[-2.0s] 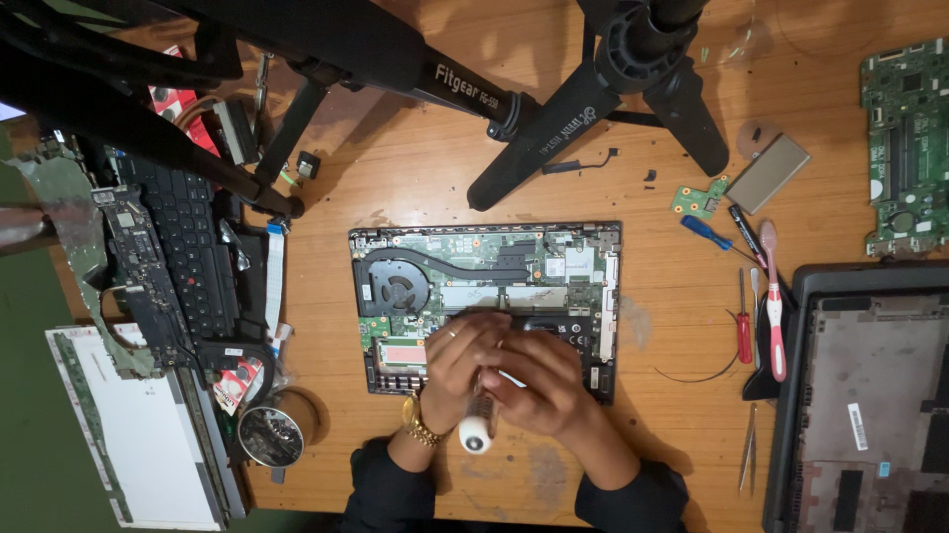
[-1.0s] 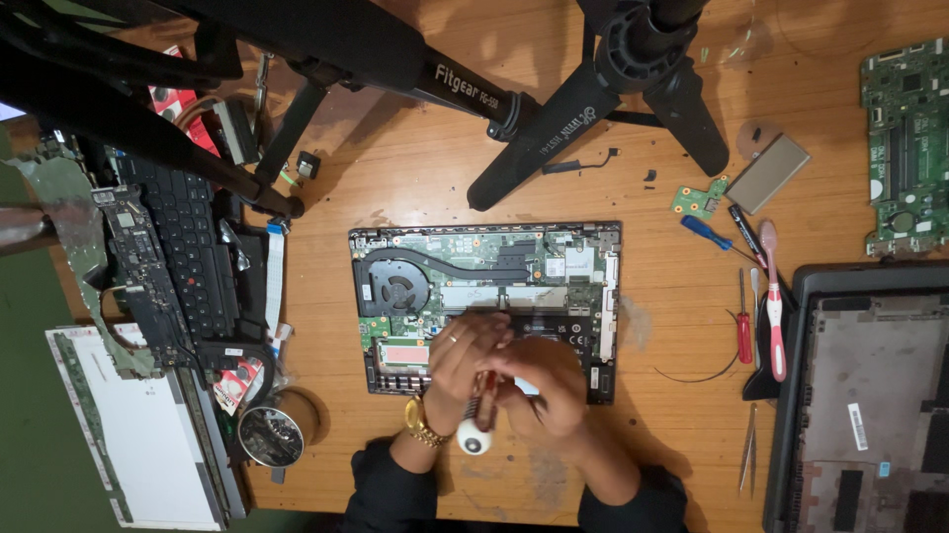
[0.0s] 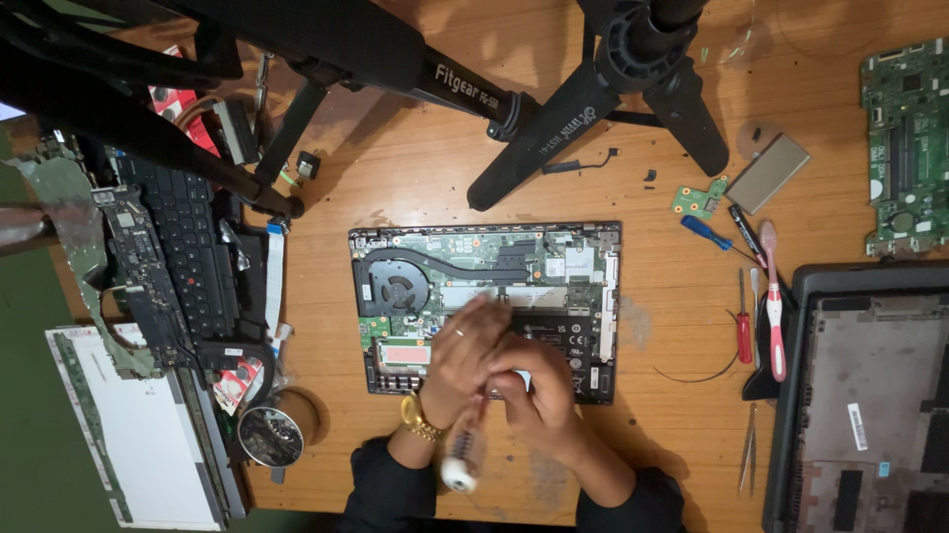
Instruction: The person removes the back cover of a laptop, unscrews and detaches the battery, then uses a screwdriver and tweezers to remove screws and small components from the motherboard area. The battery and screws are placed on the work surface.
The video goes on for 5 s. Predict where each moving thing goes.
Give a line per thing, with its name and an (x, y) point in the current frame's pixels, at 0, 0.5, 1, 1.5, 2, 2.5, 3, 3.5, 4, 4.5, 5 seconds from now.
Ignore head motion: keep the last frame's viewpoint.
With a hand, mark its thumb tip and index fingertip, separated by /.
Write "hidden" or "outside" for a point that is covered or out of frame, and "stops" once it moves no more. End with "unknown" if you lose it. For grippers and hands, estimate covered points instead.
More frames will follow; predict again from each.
screwdriver with stars-and-stripes handle: (474, 420) (488, 388) (488, 388) (485, 393) (482, 392) (480, 389) (543, 457) (651, 318) stops
left hand: (515, 340)/(509, 323) (516, 337)/(512, 320) (509, 343)/(505, 324) (513, 343)/(506, 321) (510, 346)/(506, 324) (506, 344)/(499, 326) (511, 325)/(504, 317) (415, 338)/(413, 328) (431, 342)/(435, 314) (432, 346)/(445, 320) (437, 347)/(437, 321)
right hand: (491, 374)/(486, 364) (495, 368)/(484, 356) (500, 378)/(490, 350) (486, 381)/(486, 357) (496, 368)/(490, 354) (490, 380)/(475, 356) (536, 395)/(552, 382) (651, 335)/(665, 315) (470, 349)/(463, 325) (463, 340)/(456, 324) (465, 338)/(466, 327)

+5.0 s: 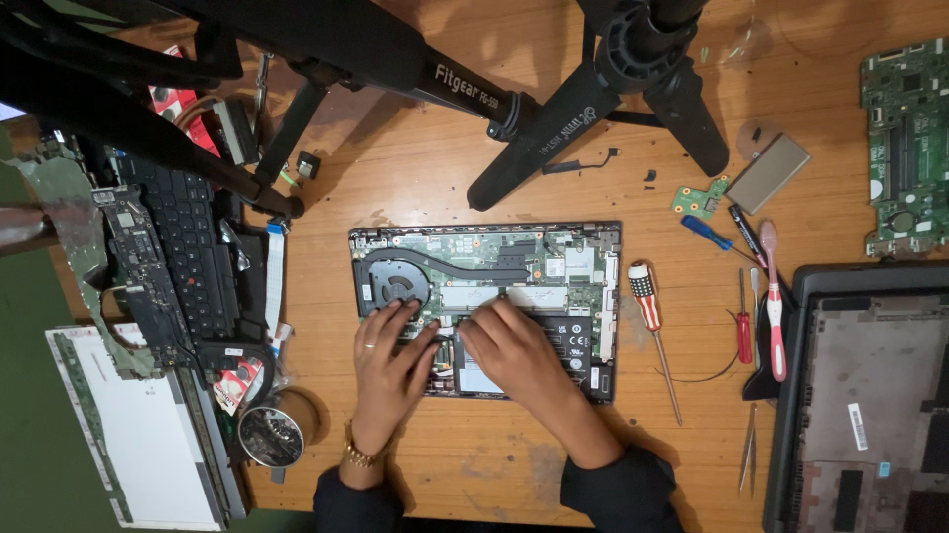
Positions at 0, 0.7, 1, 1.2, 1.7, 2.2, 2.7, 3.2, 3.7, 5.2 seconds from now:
black laptop battery: (558, 352) (558, 352) (558, 352) (521, 352) (518, 354) (520, 363) (532, 363) (522, 355) (467, 357) (491, 341)
left hand: (437, 345)/(437, 320) (443, 365)/(435, 320) (447, 345)/(437, 316) (451, 329)/(451, 314) (442, 332)/(452, 328) (440, 346)/(448, 343) (450, 353)/(450, 335) (423, 403)/(419, 349) (350, 419)/(348, 335) (413, 356)/(399, 318)
right hand: (465, 336)/(466, 325) (482, 347)/(475, 334) (529, 372)/(546, 324) (551, 359)/(558, 324) (562, 348)/(575, 317) (582, 377)/(597, 338) (599, 364)/(589, 339) (602, 392)/(611, 314) (578, 432)/(583, 325) (571, 364)/(583, 300)

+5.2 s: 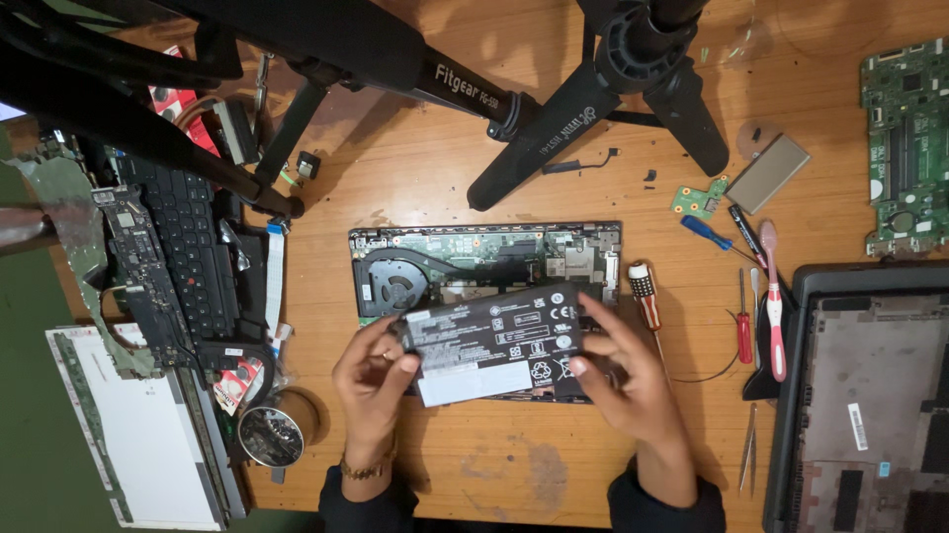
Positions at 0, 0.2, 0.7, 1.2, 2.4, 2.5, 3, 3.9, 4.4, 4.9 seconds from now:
screwdriver with stars-and-stripes handle: (652, 326) (652, 326) (652, 326) (652, 326) (652, 326) (652, 326) (652, 326) (652, 326) (652, 326) (672, 348)
black laptop battery: (492, 345) (488, 353) (667, 361) (687, 446) (700, 410) stops
opened laptop with exposed motherboard: (486, 287) (486, 287) (486, 287) (486, 287) (465, 333) stops
left hand: (414, 359)/(399, 321) (400, 364)/(392, 326) (380, 375)/(386, 356) (432, 385)/(429, 373) (440, 401)/(429, 389) (459, 393)/(448, 382) (542, 331)/(537, 293) (510, 353)/(506, 314) (373, 348)/(379, 335) (386, 343)/(375, 321)
right hand: (572, 367)/(584, 302) (566, 358)/(568, 304) (661, 437)/(666, 404) (698, 463)/(722, 432) (566, 333)/(599, 326) (567, 334)/(598, 328) (579, 336)/(599, 336) (587, 340)/(601, 341) (616, 331)/(642, 327) (669, 352)/(667, 334)

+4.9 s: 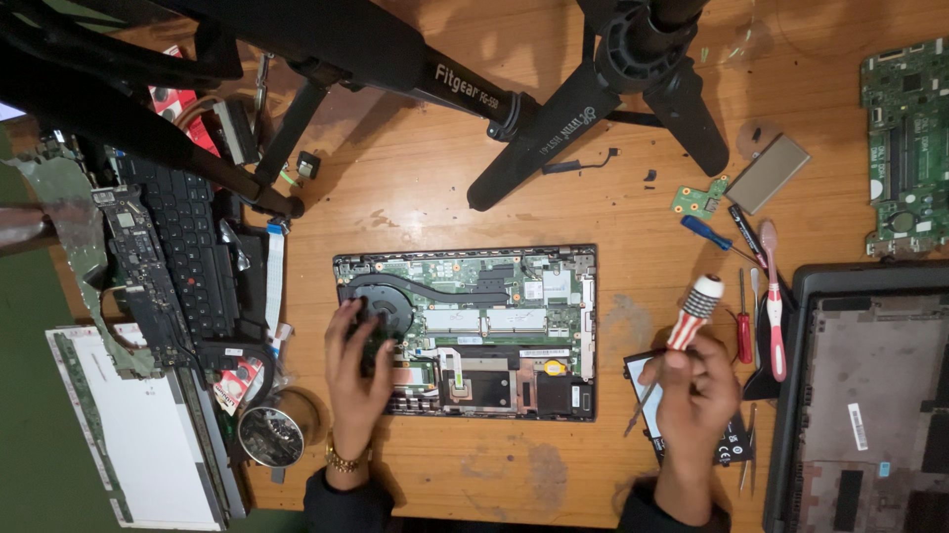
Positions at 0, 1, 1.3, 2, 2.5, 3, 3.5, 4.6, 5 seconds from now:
screwdriver with stars-and-stripes handle: (676, 346) (694, 377) (670, 377) (661, 381) (661, 382) (649, 386) (649, 385) (604, 420) (576, 438)
left hand: (388, 342)/(377, 321) (433, 365)/(419, 335) (433, 366)/(419, 335) (432, 364)/(420, 335) (432, 365)/(420, 334) (436, 370)/(434, 347) stops
right hand: (671, 352)/(669, 333) (662, 387)/(649, 377) (640, 399)/(626, 391) (631, 404)/(618, 395) (630, 406)/(618, 398) (620, 410)/(606, 402) (616, 407)/(604, 400) (569, 397)/(569, 390) (533, 415)/(542, 409)

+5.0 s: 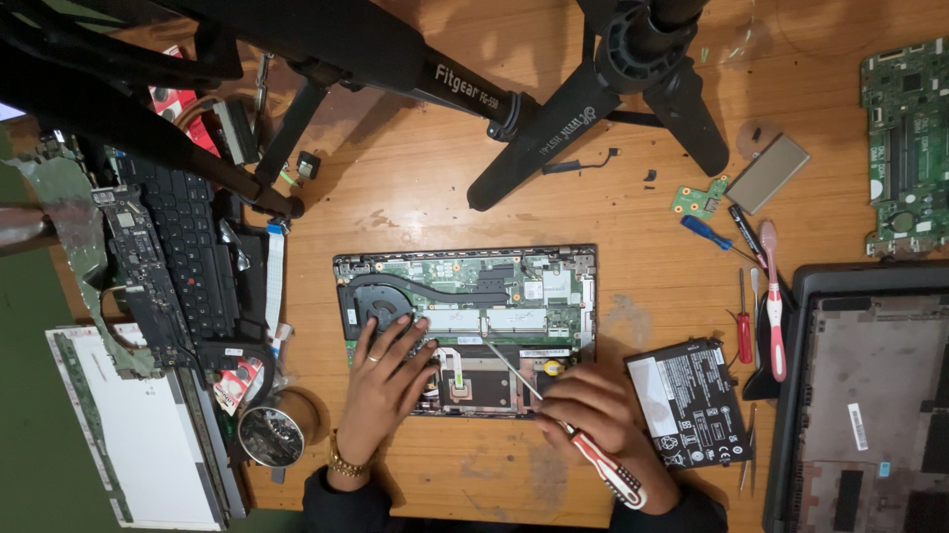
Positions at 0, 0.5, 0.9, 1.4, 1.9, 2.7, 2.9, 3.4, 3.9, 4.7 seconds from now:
screwdriver with stars-and-stripes handle: (577, 438) (579, 439) (585, 462) (493, 410) (483, 398) (482, 410) (470, 395) (479, 412) (471, 403) (485, 413)
left hand: (435, 370)/(433, 345) (436, 368)/(433, 339) (439, 370)/(443, 336) (440, 370)/(443, 335) (457, 380)/(443, 341) (493, 361)/(488, 343) (499, 357)/(493, 340) (490, 355)/(491, 342) (486, 356)/(475, 350) (495, 358)/(489, 337)
right hand: (534, 415)/(543, 409) (544, 418)/(545, 406) (532, 428)/(540, 427) (460, 399)/(487, 379) (474, 366)/(480, 367) (475, 367)/(482, 364) (474, 366)/(474, 363) (474, 369)/(490, 365) (488, 358)/(470, 361) (469, 367)/(481, 360)

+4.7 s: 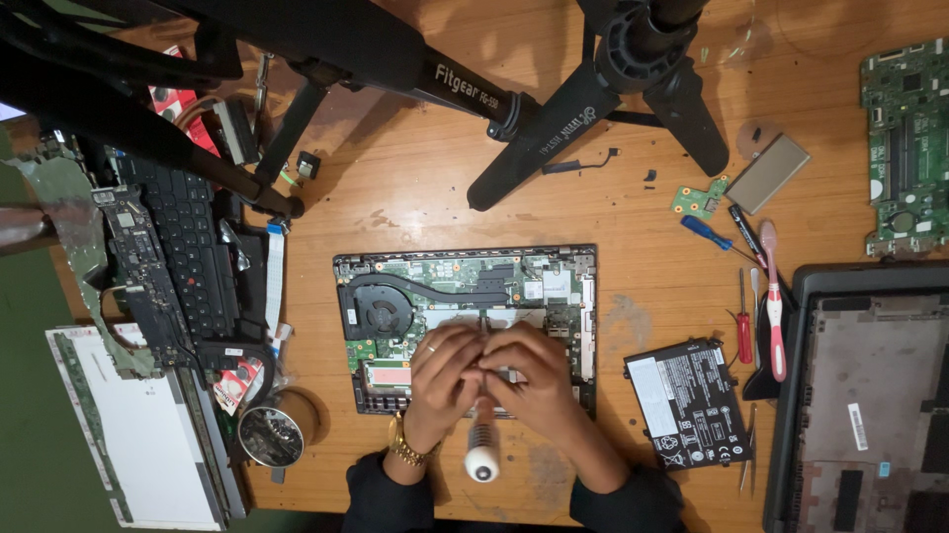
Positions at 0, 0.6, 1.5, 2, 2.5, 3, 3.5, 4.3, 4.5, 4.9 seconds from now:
screwdriver with stars-and-stripes handle: (483, 412) (506, 415) (455, 396) (469, 394) (489, 403) (501, 413) (487, 383) (485, 395) (491, 409) (465, 403)
right hand: (467, 366)/(479, 359) (470, 371)/(476, 355) (466, 371)/(464, 365) (470, 370)/(468, 364) (470, 374)/(468, 362) (469, 386)/(472, 363) (475, 375)/(472, 361) (474, 369)/(471, 358) (471, 379)/(474, 365) (474, 381)/(467, 362)

